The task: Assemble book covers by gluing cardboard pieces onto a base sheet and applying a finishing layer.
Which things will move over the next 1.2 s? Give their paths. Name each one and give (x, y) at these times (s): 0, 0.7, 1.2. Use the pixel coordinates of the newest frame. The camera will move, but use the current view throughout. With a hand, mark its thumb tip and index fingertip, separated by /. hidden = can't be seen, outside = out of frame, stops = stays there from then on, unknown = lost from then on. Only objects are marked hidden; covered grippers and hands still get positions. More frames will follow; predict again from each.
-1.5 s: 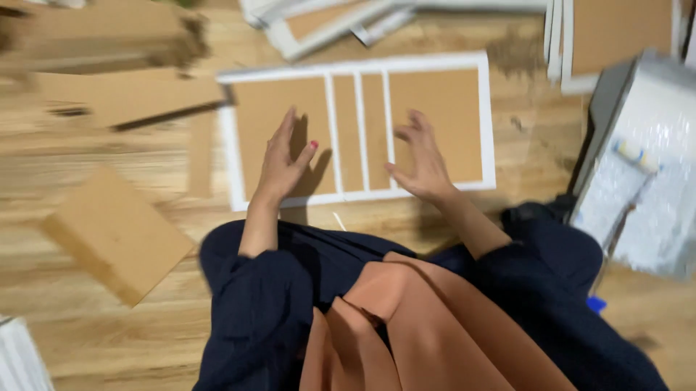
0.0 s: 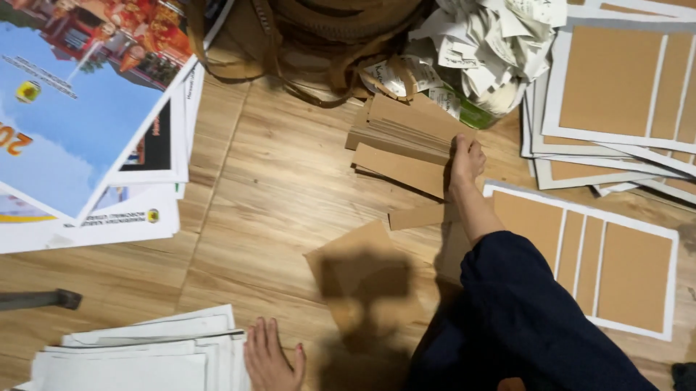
stack of cardboard strips: (408, 143) (341, 138) (341, 138)
narrow cardboard strip: (418, 217) (421, 229) (342, 116)
right hand: (462, 136)/(464, 141) (446, 242)/(453, 222) (411, 147)/(416, 127)

